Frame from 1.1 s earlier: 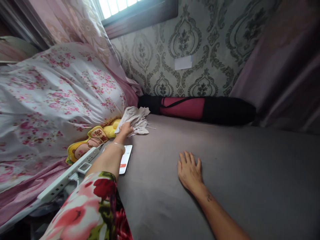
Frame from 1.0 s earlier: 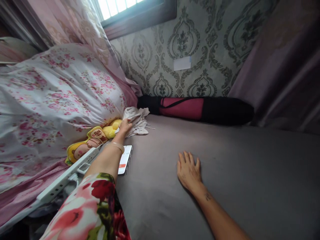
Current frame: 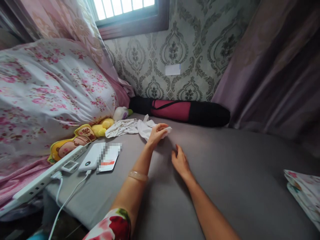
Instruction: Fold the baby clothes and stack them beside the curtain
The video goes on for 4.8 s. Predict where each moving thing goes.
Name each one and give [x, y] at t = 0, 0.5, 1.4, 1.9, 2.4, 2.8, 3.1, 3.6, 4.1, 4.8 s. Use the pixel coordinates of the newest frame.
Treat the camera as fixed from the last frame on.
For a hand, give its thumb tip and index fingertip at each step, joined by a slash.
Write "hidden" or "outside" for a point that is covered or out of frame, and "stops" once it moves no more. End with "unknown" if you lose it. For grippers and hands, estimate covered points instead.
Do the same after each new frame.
white long-sleeved baby shirt: [147, 129] [159, 135] [201, 143] [196, 166] [191, 166] [196, 162] [196, 162] [196, 162] [194, 160] [193, 162]
left hand: [168, 131]/[168, 127] [185, 150]/[184, 145] [171, 130]/[175, 132] [187, 152]/[186, 152] [187, 145]/[185, 149] [179, 140]/[179, 145] [175, 142]/[175, 145] [177, 152]/[178, 149] [175, 140]/[174, 141] [174, 140]/[172, 142]
right hand: [174, 152]/[176, 144] [181, 149]/[179, 145] [223, 140]/[227, 139] [215, 161]/[212, 158] [194, 156]/[189, 150] [207, 149]/[205, 150] [208, 149]/[207, 152] [209, 150]/[208, 153] [208, 149]/[208, 153] [211, 155]/[212, 157]

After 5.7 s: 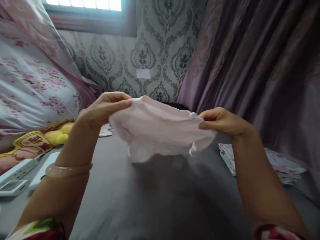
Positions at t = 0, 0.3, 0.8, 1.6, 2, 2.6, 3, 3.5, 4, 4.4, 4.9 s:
white long-sleeved baby shirt: [159, 131] [163, 130] [165, 120] [166, 124] [166, 125] [166, 122] [169, 127] [167, 126] [165, 162] [160, 176] [158, 169]
left hand: [133, 104]/[132, 107] [142, 105]/[139, 107] [146, 99]/[144, 101] [149, 100]/[147, 103] [151, 98]/[149, 100] [153, 93]/[149, 96] [150, 93]/[147, 96] [143, 99]/[144, 96] [126, 100]/[131, 92] [146, 134]/[145, 137] [146, 133]/[145, 134]
right hand: [194, 121]/[193, 121] [185, 110]/[186, 112] [189, 109]/[189, 111] [189, 109]/[189, 112] [187, 100]/[188, 103] [194, 100]/[192, 103] [193, 100]/[191, 103] [200, 102]/[199, 99] [213, 106]/[208, 105] [177, 136]/[177, 138] [173, 137]/[174, 138]

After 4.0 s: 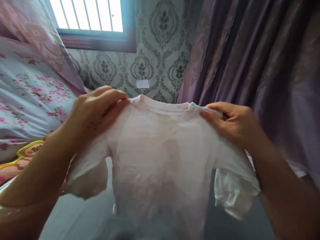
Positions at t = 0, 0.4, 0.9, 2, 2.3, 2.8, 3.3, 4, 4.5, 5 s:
white long-sleeved baby shirt: [161, 167] [159, 185] [158, 179] [158, 168] [158, 166] [160, 165] [156, 160] [155, 159] [156, 159] [158, 158]
left hand: [126, 110]/[131, 103] [145, 142]/[145, 144] [146, 140]/[145, 141] [155, 144]/[151, 139] unknown
right hand: [203, 114]/[199, 112] [176, 143]/[176, 145] [172, 143]/[174, 144] [161, 144]/[164, 140] [166, 141]/[166, 137] [190, 160]/[192, 158] [194, 161]/[191, 157] [209, 157]/[203, 155] [204, 146]/[203, 145] [203, 136]/[200, 135]

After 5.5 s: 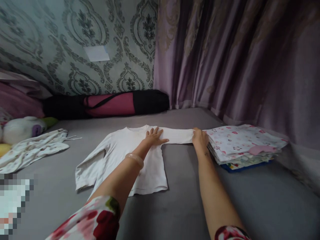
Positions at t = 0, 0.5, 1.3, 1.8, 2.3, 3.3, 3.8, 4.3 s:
white long-sleeved baby shirt: [133, 155] [132, 155] [132, 156] [141, 158] [141, 158] [135, 161] [141, 159] [142, 159]
left hand: [169, 140]/[162, 130] [165, 142]/[163, 130] [169, 140]/[162, 130] [133, 155]/[133, 146] unknown
right hand: [196, 133]/[193, 130] [163, 134]/[163, 129] [181, 134]/[184, 131] [163, 138]/[164, 131] [150, 144]/[153, 137] [116, 142]/[122, 133] [114, 138]/[123, 131] [115, 137]/[122, 131]

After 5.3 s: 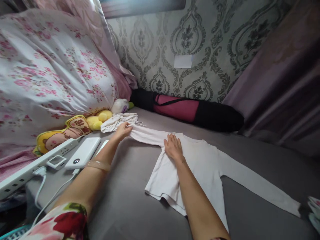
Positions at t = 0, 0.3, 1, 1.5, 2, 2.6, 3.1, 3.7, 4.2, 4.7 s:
left hand: [132, 128]/[132, 128] [130, 133]/[131, 131] [162, 141]/[163, 137] [140, 136]/[139, 132] [141, 139]/[144, 138] [143, 139]/[143, 135] [141, 139]/[143, 138] [143, 140]/[141, 137] [154, 176]/[146, 179] [157, 185]/[147, 186]
right hand: [166, 140]/[168, 135] [164, 141]/[167, 135] [165, 140]/[167, 135] [165, 140]/[167, 135] [165, 140]/[167, 135] [168, 139]/[168, 136] [176, 134]/[172, 138] [211, 182]/[204, 182] [224, 220]/[230, 235] [224, 226]/[227, 235]

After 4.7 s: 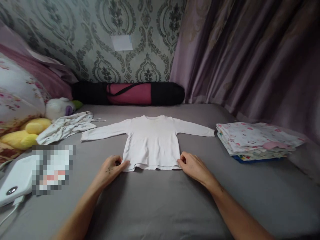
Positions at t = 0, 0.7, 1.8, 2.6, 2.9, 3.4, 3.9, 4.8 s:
white long-sleeved baby shirt: [152, 143] [152, 142] [151, 143] [149, 142] [146, 141] [150, 140] [146, 140] [151, 143]
left hand: [129, 160]/[122, 167] [125, 160]/[125, 159] [124, 162]/[124, 164] [123, 162]/[125, 163] [122, 163]/[125, 163] [121, 164]/[124, 167] [120, 166]/[120, 170] [119, 168]/[120, 170]
right hand: [180, 160]/[182, 163] [182, 160]/[177, 157] [156, 140]/[161, 132] [163, 162]/[157, 151] [151, 162]/[146, 164] [131, 145]/[135, 134] [121, 163]/[116, 158] [124, 128]/[125, 129]

